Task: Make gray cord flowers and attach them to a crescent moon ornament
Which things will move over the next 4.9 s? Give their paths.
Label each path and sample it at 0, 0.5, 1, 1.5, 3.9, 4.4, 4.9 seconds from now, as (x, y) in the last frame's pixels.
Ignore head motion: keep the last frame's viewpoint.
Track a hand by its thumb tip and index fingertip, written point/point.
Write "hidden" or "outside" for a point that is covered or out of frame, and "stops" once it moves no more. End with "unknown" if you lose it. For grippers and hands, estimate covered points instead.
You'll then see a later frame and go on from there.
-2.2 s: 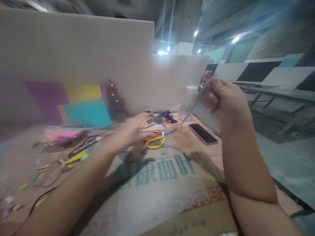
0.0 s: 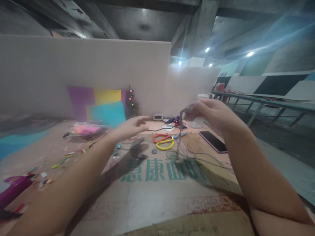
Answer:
gray cord: (180, 134) (176, 138) (156, 141) (151, 139) (146, 150) (126, 145) (110, 141)
left hand: (150, 130)/(150, 120) (163, 129)/(164, 133) (159, 122)/(158, 126) (128, 106)/(128, 106) (146, 120)/(141, 119) unknown
right hand: (194, 101)/(193, 112) (201, 90)/(204, 101) (172, 123)/(169, 120) (205, 109)/(206, 113) (164, 135)/(165, 142) unknown

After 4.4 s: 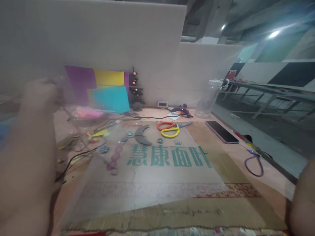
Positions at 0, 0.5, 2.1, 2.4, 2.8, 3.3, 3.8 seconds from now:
gray cord: (131, 131) (114, 127) (180, 138) (159, 153) (140, 138) (143, 136) (151, 141)

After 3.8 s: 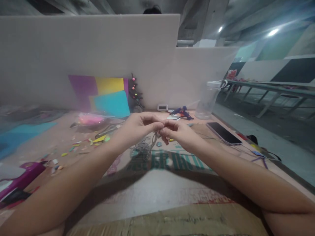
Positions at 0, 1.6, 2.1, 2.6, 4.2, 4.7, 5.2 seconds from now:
gray cord: (149, 146) (150, 150) (155, 148) (160, 146) (147, 149) (151, 138) (147, 149)
left hand: (166, 124)/(163, 127) (103, 94)/(97, 90) unknown
right hand: (157, 132)/(156, 131) (191, 108)/(200, 116) (230, 91)/(227, 96) (209, 85)/(208, 96) unknown

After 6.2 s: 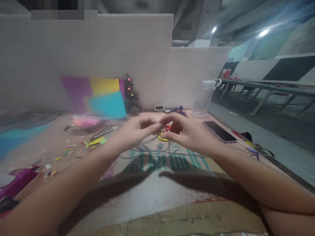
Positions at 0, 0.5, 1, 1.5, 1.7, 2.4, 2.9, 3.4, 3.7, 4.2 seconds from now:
left hand: (163, 126)/(157, 133) (155, 123)/(154, 126) (162, 127)/(156, 132) (144, 114)/(146, 103) (153, 122)/(155, 125) (148, 121)/(141, 141) (164, 128)/(162, 129) (161, 124)/(159, 126) (162, 128)/(164, 122) (160, 129)/(159, 130)
right hand: (160, 133)/(160, 126) (165, 125)/(167, 127) (164, 125)/(167, 129) (164, 125)/(167, 129) (164, 125)/(167, 129) (166, 122)/(167, 125) (163, 126)/(167, 129) (164, 124)/(166, 126) (163, 126)/(165, 129) (164, 124)/(167, 126)

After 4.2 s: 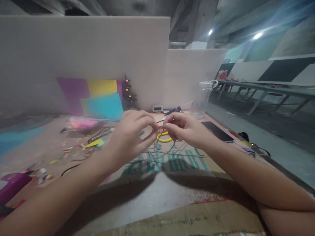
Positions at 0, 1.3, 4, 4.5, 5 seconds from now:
gray cord: (158, 143) (154, 143) (152, 142) (173, 138) (166, 142)
left hand: (158, 130)/(157, 131) (157, 129)/(153, 135) (143, 113)/(139, 117) unknown
right hand: (162, 125)/(165, 127) (161, 127)/(164, 131) (160, 126)/(160, 135) (211, 109)/(218, 115) (207, 96)/(203, 101)

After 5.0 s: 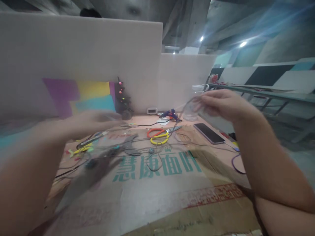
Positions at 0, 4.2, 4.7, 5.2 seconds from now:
gray cord: (160, 146) (151, 154) stops
right hand: (199, 99)/(195, 104) (198, 96)/(195, 88) (256, 77)/(245, 82) (200, 94)/(196, 101)

